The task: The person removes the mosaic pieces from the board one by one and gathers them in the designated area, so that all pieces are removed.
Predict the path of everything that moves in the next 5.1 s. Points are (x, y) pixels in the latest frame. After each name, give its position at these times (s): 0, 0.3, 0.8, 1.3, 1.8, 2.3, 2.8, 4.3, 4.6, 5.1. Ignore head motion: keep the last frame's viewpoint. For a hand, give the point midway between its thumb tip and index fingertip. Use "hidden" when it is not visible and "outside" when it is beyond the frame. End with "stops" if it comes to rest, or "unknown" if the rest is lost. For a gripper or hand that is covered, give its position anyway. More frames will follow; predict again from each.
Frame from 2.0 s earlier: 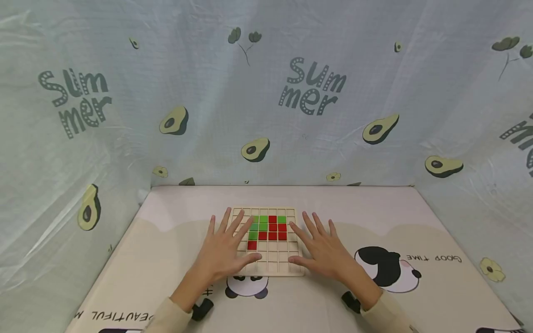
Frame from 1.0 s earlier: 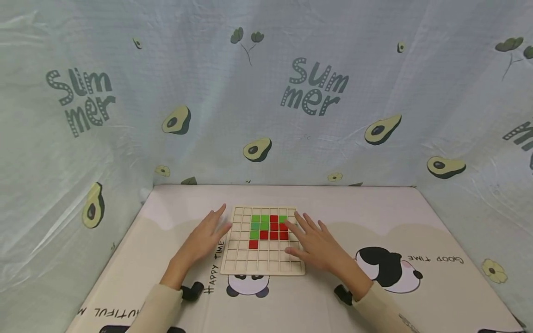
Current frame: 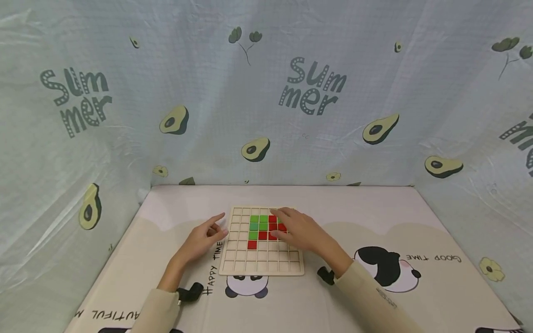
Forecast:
light green square tile: (255, 219) (255, 219) (255, 219) (255, 219) (255, 219) (255, 219) (254, 218) (255, 217) (260, 212) (287, 206)
left hand: (223, 222) (225, 229) (225, 232) stops
right hand: (268, 221) (264, 217) (259, 212) (253, 209) (251, 213) (251, 216) (250, 217) (252, 213) (257, 208) (284, 202)

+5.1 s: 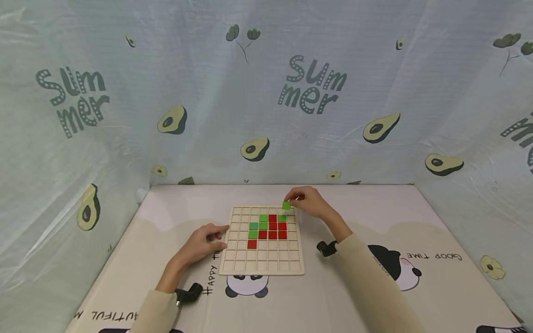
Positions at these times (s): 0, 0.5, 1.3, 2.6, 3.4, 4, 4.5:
light green square tile: (286, 205) (309, 207) (316, 210) stops
right hand: (283, 202) (306, 203) (313, 207) (311, 210) (311, 211) (311, 209) (306, 206)

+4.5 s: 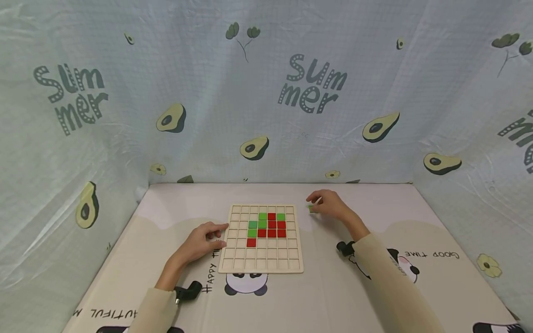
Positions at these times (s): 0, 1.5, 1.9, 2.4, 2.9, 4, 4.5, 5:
right hand: (305, 206) (247, 222) (247, 223) (247, 224) (247, 225) (248, 225) (248, 223) (249, 220)

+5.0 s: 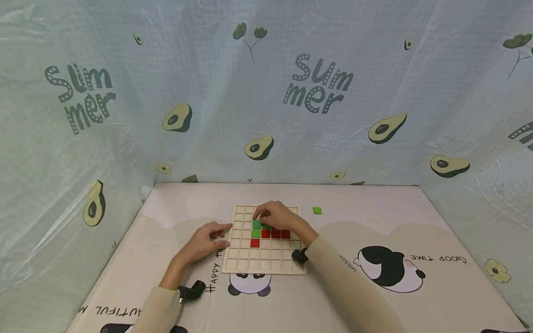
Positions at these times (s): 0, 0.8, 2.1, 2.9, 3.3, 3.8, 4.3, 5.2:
teal green square tile: (257, 224) (281, 216) (331, 210) stops
right hand: (253, 220) (277, 212) (328, 205) (327, 209) (328, 209) (327, 208) (327, 209) (316, 208)

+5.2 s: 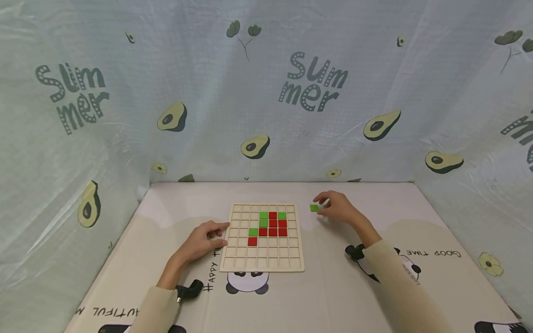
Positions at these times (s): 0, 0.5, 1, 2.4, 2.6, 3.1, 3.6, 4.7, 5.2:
light green square tile: (253, 232) (253, 232) (253, 232) (252, 233) (253, 232) (252, 231) (252, 232) (281, 214) (312, 207)
right hand: (312, 208) (284, 211) (259, 219) (248, 233) (248, 233) (248, 233) (248, 231) (277, 214) (309, 208)

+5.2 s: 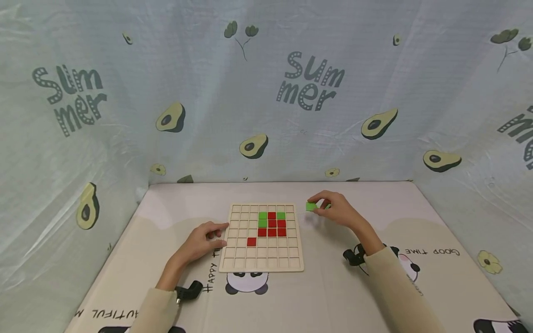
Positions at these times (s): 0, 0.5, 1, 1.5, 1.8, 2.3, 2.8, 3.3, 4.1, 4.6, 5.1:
light green square tile: (311, 206) (333, 204) (344, 207) stops
right hand: (308, 207) (331, 204) (341, 206) (339, 207) (339, 207) (339, 208) (338, 207) (338, 207) (326, 205) (292, 212) (263, 222)

